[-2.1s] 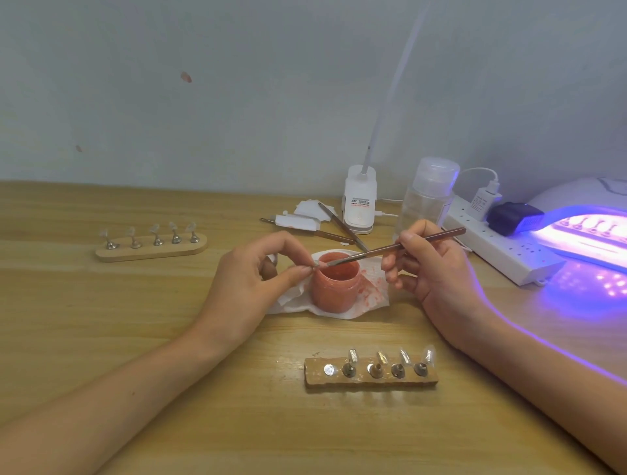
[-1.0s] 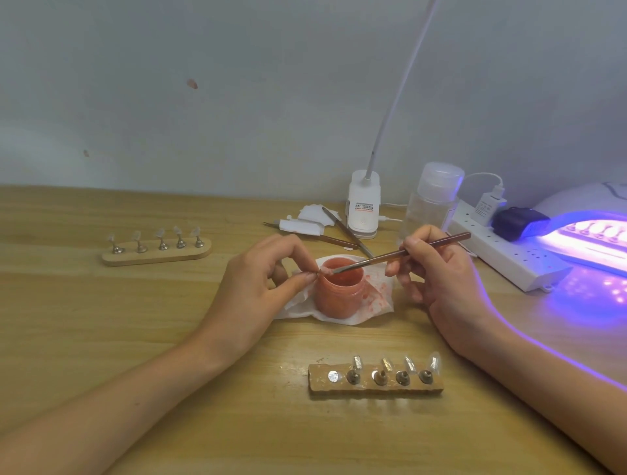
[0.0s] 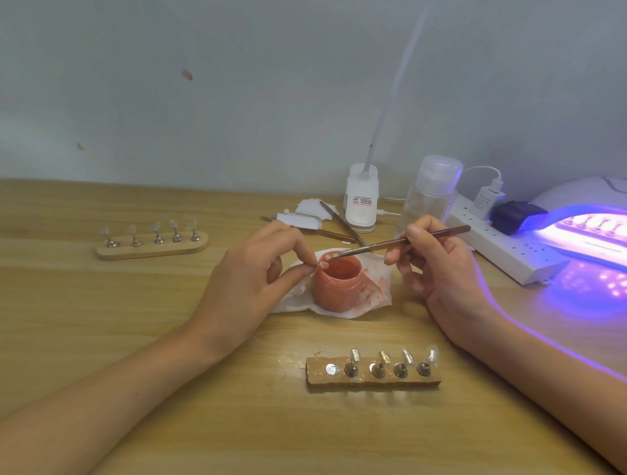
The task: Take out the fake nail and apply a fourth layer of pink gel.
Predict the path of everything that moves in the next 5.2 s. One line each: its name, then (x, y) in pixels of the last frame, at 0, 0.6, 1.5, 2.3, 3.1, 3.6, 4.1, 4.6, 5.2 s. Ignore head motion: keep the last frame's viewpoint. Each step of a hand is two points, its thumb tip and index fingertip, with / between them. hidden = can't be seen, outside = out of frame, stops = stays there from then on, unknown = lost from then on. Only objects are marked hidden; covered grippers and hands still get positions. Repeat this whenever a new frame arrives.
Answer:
copper-handled nail brush: (400, 242) (400, 242) (395, 245) (402, 241) (403, 241) (398, 245) (399, 244) (413, 242) (447, 248)
right hand: (405, 222)/(410, 239) (408, 220)/(412, 238) (404, 224)/(408, 241) (407, 220)/(413, 238) (407, 220)/(412, 238) (406, 222)/(408, 239) (406, 219)/(410, 239) (417, 222)/(425, 240) (444, 241)/(450, 239)

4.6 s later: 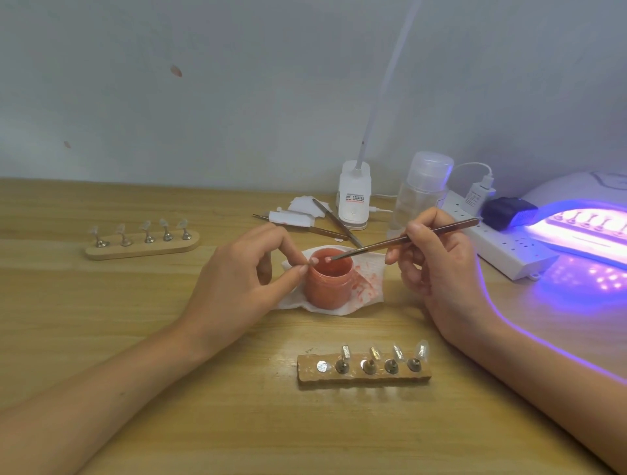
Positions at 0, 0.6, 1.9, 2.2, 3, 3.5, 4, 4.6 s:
copper-handled nail brush: (404, 239) (436, 244) (370, 280) (385, 262) (406, 262) (414, 236) (394, 248) (393, 252)
fake nail on metal holder: (313, 261) (312, 261) (323, 361) (322, 355) (271, 351) (286, 281) (313, 287) (313, 288)
rectangular wooden nail stand: (363, 369) (363, 369) (363, 369) (362, 369) (318, 367) stops
left hand: (305, 270)/(299, 271) (306, 270)/(300, 271) (329, 367)/(326, 359) (328, 366)/(323, 353) (279, 368)/(282, 355) (292, 285)/(285, 281) (306, 279)/(305, 280) (308, 285)/(305, 284)
right hand: (407, 218)/(415, 236) (434, 237)/(439, 235) (371, 280)/(357, 273) (389, 265)/(368, 262) (402, 254)/(384, 258) (421, 218)/(426, 234) (402, 227)/(410, 246) (395, 230)/(407, 249)

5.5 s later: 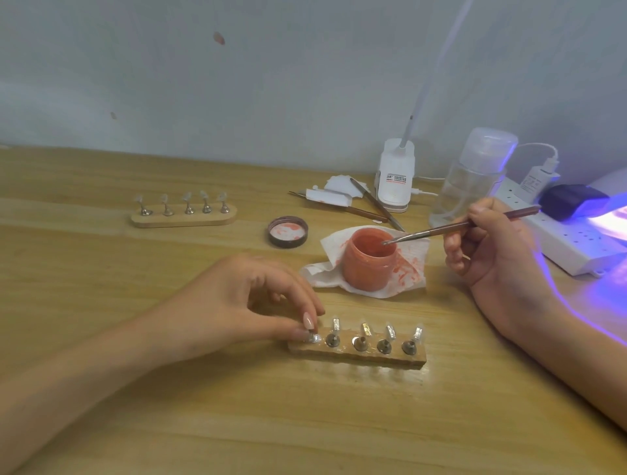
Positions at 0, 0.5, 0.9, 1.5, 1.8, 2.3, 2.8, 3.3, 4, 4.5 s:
copper-handled nail brush: (460, 225) (466, 223) (435, 214) (453, 226) (452, 223) (444, 223) (442, 223) stops
fake nail on metal holder: (334, 333) (334, 333) (333, 334) (348, 231) (353, 240) stops
left hand: (315, 340)/(316, 332) (339, 355)/(342, 333) (340, 343)/(337, 341) (349, 242)/(343, 239) (348, 247)/(343, 245) (345, 248)/(343, 248) stops
right hand: (467, 204)/(474, 223) (473, 201)/(478, 219) (414, 201)/(430, 216) (459, 207)/(464, 223) (464, 205)/(465, 223) (455, 206)/(458, 222) (453, 201)/(457, 221) stops

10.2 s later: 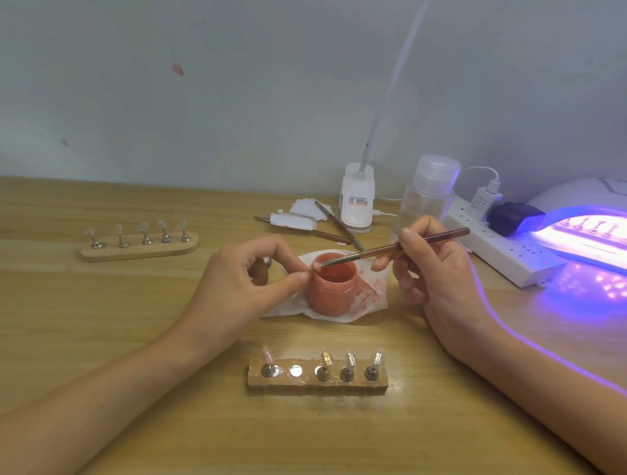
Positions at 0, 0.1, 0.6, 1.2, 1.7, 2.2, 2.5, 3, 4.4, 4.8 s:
copper-handled nail brush: (394, 248) (396, 248) (395, 248) (441, 241) (458, 250) (417, 245) (419, 243) (413, 246) stops
fake nail on metal holder: (315, 267) (315, 268) (316, 267) (314, 269) (313, 269) (307, 271) (297, 250) (309, 378) (294, 364) (294, 364)
fake nail on gold holder: (324, 367) (324, 367) (324, 367) (324, 367) (324, 367) (324, 367) (324, 367) (324, 367) (325, 368) (312, 331)
left hand: (313, 278)/(302, 281) (308, 279)/(302, 281) (312, 279)/(305, 279) (308, 281)/(304, 279) (312, 283)/(308, 278) (313, 280)/(302, 276) (309, 262)/(300, 255) (327, 387)/(314, 380) (329, 377)/(327, 367) (325, 346)/(321, 335)
right hand: (403, 220)/(410, 244) (403, 223)/(410, 243) (403, 224)/(409, 244) (440, 216)/(456, 239) (453, 242)/(465, 246) (426, 228)/(431, 243) (429, 223)/(433, 238) (420, 227)/(424, 242) (422, 225)/(426, 243) (421, 220)/(427, 239)

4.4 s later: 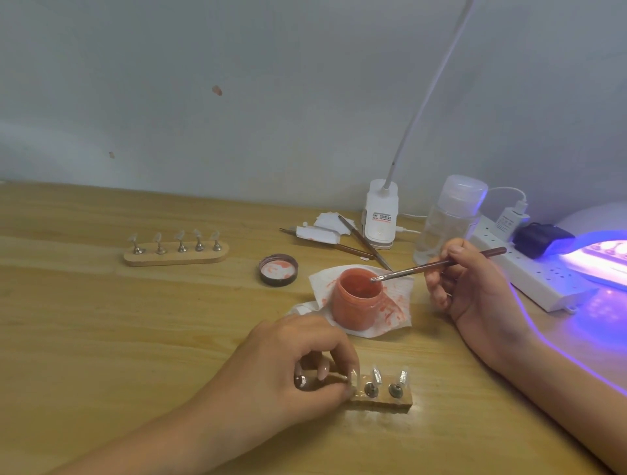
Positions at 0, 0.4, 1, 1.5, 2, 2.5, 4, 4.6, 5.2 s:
copper-handled nail brush: (438, 264) (438, 263) (414, 261) (434, 264) (428, 264) (430, 262) (423, 263) stops
fake nail on gold holder: (353, 381) (344, 345) (332, 247) (338, 277) (341, 281) stops
left hand: (355, 391)/(354, 380) (357, 360)/(352, 349) (345, 263)/(333, 254) (337, 286)/(331, 278) (336, 288)/(334, 285) (332, 291)/(330, 288) (333, 293)/(333, 288) (337, 295)/(333, 292) (338, 298)/(332, 293)
right hand: (448, 245)/(452, 263) (448, 241)/(454, 260) (393, 250)/(407, 266) (442, 246)/(447, 264) (440, 244)/(442, 263) (440, 241)/(442, 260) (436, 239)/(437, 260) stops

